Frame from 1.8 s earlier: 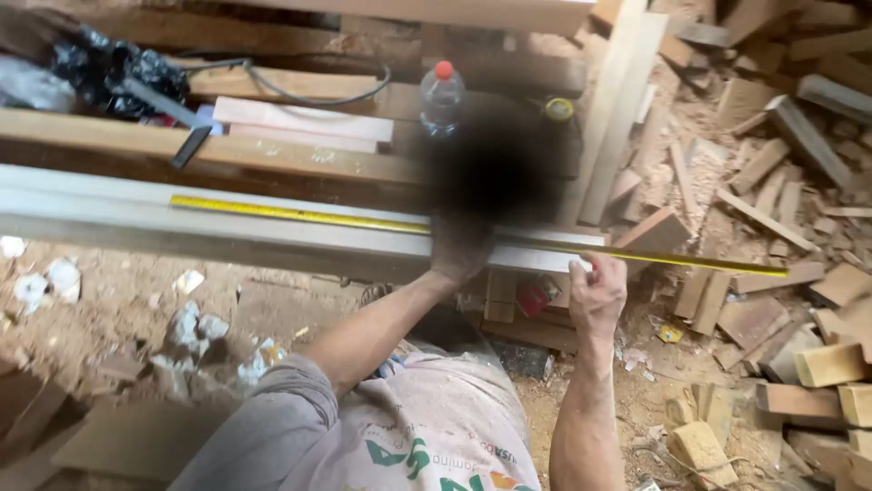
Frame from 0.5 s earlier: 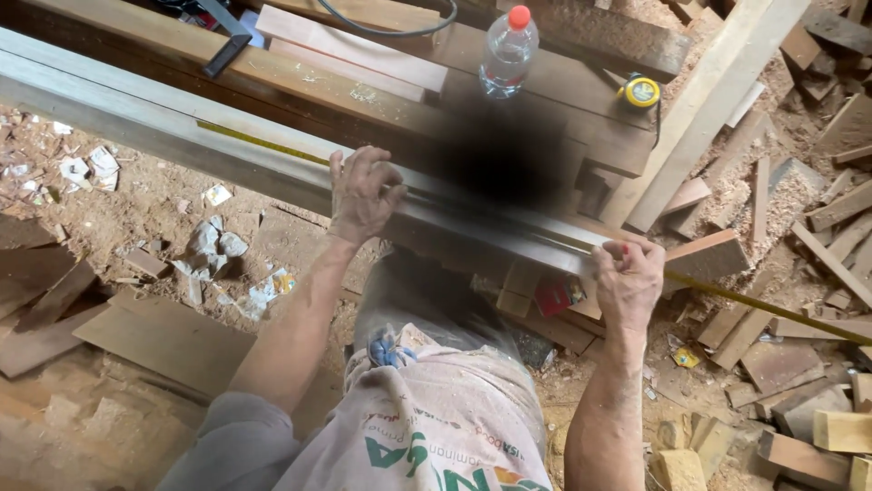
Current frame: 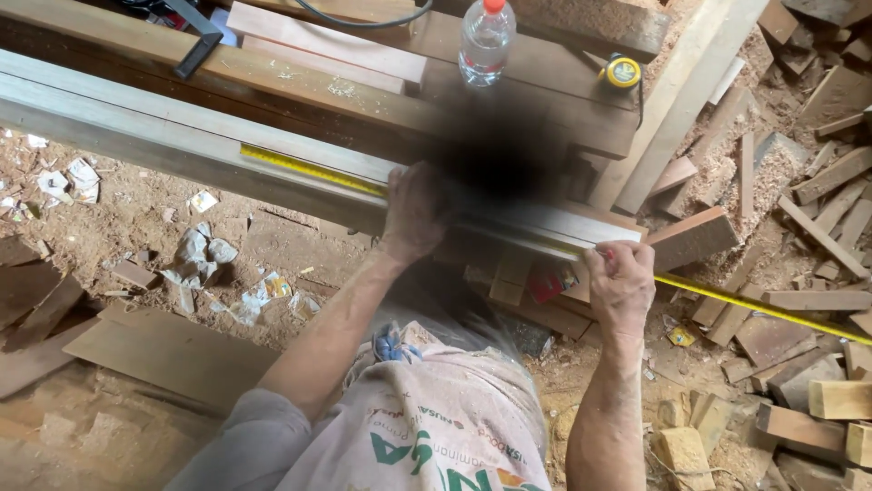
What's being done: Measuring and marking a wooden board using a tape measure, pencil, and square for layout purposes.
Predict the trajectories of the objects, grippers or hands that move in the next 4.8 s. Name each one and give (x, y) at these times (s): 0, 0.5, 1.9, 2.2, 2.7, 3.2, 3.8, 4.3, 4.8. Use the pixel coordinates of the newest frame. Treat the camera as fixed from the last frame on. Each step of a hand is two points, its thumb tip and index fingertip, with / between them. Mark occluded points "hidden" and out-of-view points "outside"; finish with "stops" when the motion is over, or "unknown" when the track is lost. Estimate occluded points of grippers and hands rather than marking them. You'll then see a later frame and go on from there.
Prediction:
pen with red cap: (609, 254) (641, 256) (614, 248) (616, 248) (619, 246) stops
left hand: (460, 206)/(445, 174) (412, 190)/(397, 183) (424, 198)/(409, 188) (427, 197)/(409, 189) (434, 193)/(411, 191) stops
right hand: (590, 251)/(598, 251) (621, 253)/(628, 255) (592, 243)/(601, 244) stops

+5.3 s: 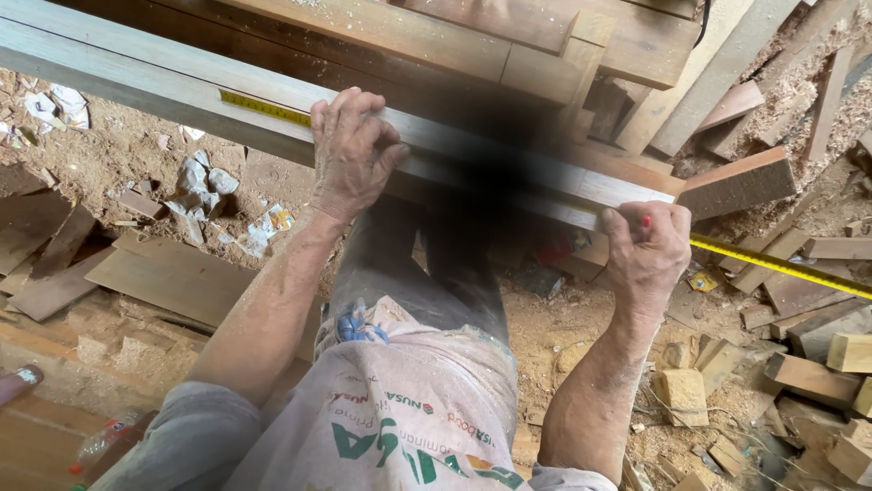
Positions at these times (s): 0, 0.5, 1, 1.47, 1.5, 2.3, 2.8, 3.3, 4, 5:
yellow measuring tape strip: (572, 200) (573, 202) (570, 201) (570, 202) (571, 202) (569, 202) (566, 201) (512, 198) (470, 184) (342, 139)
pen with red cap: (644, 221) (642, 225) (639, 219) (638, 222) (639, 221) (643, 219) (642, 219) (640, 226) (657, 228) (334, 178)
left hand: (409, 151)/(390, 140) (409, 151)/(390, 141) (410, 151)/(390, 141) (411, 152)/(391, 142) (411, 152)/(391, 142) (410, 152)/(392, 142) (410, 151)/(390, 140) (348, 137)/(344, 151) (261, 89)/(256, 98) (211, 65)/(206, 94)
right hand: (605, 208)/(621, 216) (607, 208)/(621, 215) (597, 210)/(621, 214) (599, 213)/(621, 217) (598, 213)/(621, 216) (601, 214)/(622, 218) (599, 213)/(622, 216) (587, 220)/(623, 226) (600, 217)/(628, 216) (337, 164)/(332, 150)

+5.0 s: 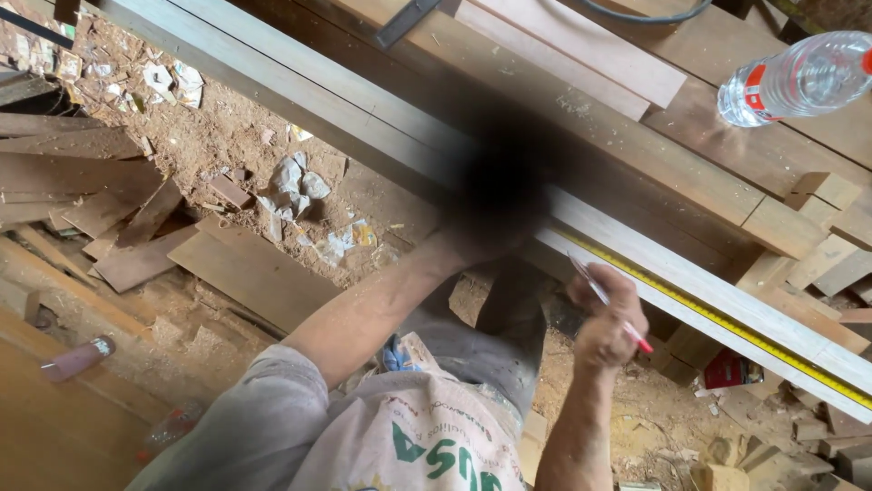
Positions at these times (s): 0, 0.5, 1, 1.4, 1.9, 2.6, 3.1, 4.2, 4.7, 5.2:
yellow measuring tape strip: (715, 316) (684, 286) (682, 274) (682, 272) (678, 269) (681, 270) (685, 273) (657, 240) (668, 152) (714, 100)
pen with red cap: (608, 303) (589, 284) (587, 285) (586, 283) (585, 285) (586, 285) (587, 287) (692, 282) (718, 173) (707, 241)
metal try square: (409, 18) (409, 18) (409, 18) (409, 18) (409, 18) (409, 18) (409, 18) (409, 18) (424, 6) (424, 2)
left hand: (542, 184)/(524, 208) (542, 199)/(524, 208) (541, 209)/(524, 210) (542, 213)/(527, 211) (544, 214)/(528, 213) (545, 214)/(530, 214) (543, 211)/(530, 212) (523, 167)/(527, 154) (424, 10)/(406, 0) (404, 39)/(402, 9)
right hand: (633, 300)/(595, 266) (565, 248)/(574, 248) (563, 247)/(569, 251) (564, 245)/(570, 250) (563, 246)/(570, 251) (564, 247)/(571, 252) (564, 249)/(571, 254) (682, 268)/(695, 255) (708, 171)/(722, 177) (699, 240)/(698, 245)

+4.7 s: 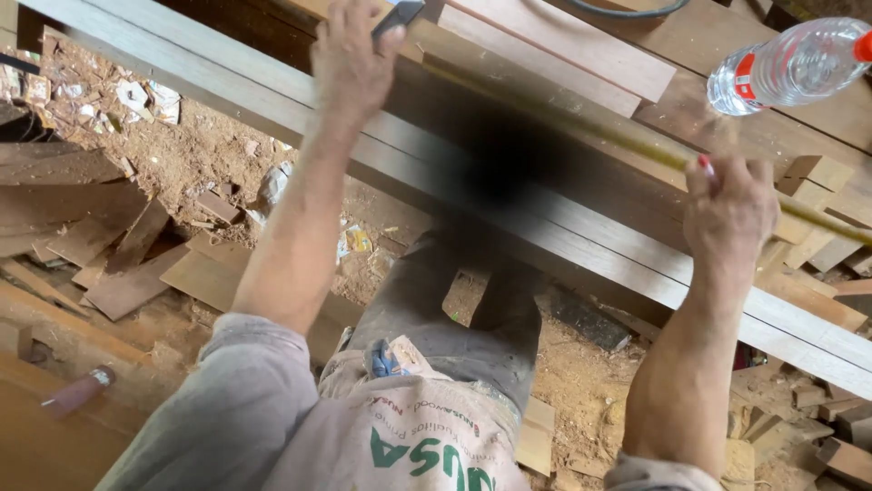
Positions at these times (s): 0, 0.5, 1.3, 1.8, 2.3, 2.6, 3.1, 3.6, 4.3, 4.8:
yellow measuring tape strip: (654, 153) (697, 106) stops
pen with red cap: (704, 165) (699, 237) (544, 287) (569, 273) (564, 270) (565, 268) (566, 267) (563, 266) (598, 316) (584, 267)
metal try square: (396, 18) (399, 10) (538, 217) (568, 180) (580, 173) (580, 174) (579, 175) (583, 167) (603, 154) (595, 147)
left hand: (397, 22)/(377, 13) (380, 50)/(374, 20) (464, 280)/(477, 254) (517, 266)/(526, 239) (533, 293)/(536, 228) (534, 272)/(525, 232) (530, 273)/(523, 235) (543, 271)/(532, 219) (534, 273)/(544, 226) (532, 260)/(546, 224)
right hand: (695, 163)/(709, 168) (690, 237)/(689, 241) (514, 285)/(516, 275) (533, 260)/(535, 258) (531, 256)/(534, 254) (534, 257)/(535, 254) (534, 259)/(535, 254) (530, 258)/(533, 252) (585, 265)/(580, 259) (576, 240)/(578, 232)

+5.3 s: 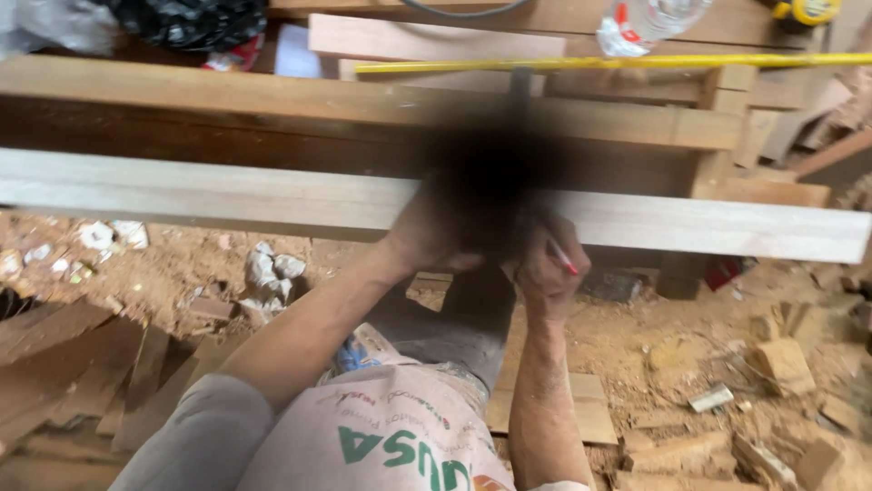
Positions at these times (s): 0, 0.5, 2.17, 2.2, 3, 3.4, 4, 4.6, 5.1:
yellow measuring tape strip: (620, 63) (620, 63) (595, 20) (594, 14) (771, 212) (802, 233) (765, 230) (844, 225) (856, 224)
pen with red cap: (559, 254) (585, 260) (743, 59) (745, 61) (857, 240) (846, 223) (820, 219) (845, 214) (846, 210)
metal try square: (519, 102) (521, 100) (230, 75) (226, 71) (297, 94) stops
left hand: (494, 257)/(490, 217) (485, 261)/(493, 210) (308, 69)/(298, 92) (302, 69)/(298, 94) (423, 132)/(382, 100) (537, 207)/(543, 208) (536, 184)/(535, 160) (572, 193)/(557, 188) (596, 193)/(580, 190)
right hand: (540, 219)/(539, 214) (561, 228)/(551, 224) (780, 73)/(761, 66) (780, 73)/(761, 66) (831, 239)/(844, 239) (832, 226)/(843, 228) (803, 218)/(810, 220) (810, 214)/(820, 213) (821, 218)/(836, 214)

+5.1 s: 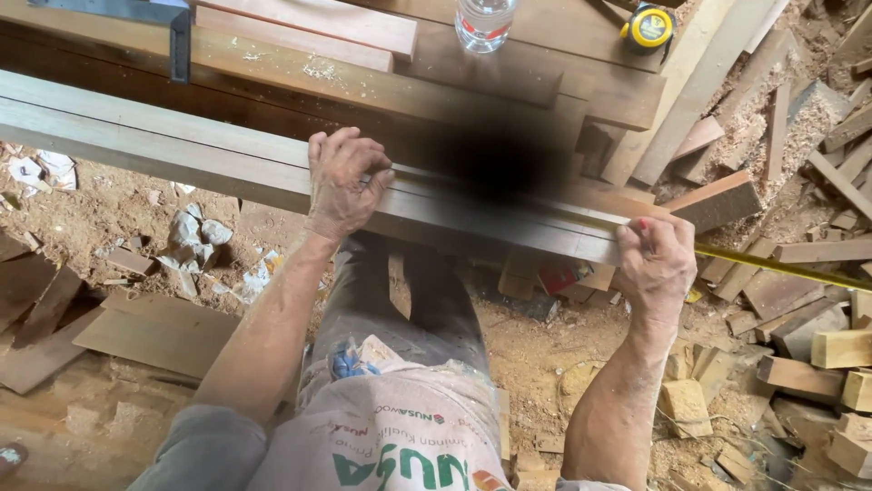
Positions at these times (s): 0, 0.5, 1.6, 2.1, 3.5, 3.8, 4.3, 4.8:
right hand: (622, 232)/(634, 229) (613, 225)/(624, 228) (613, 220)/(623, 225) (616, 222)/(622, 229) (611, 223)/(623, 229) (610, 221)/(626, 228) (597, 222)/(628, 230) (600, 222)/(627, 232)

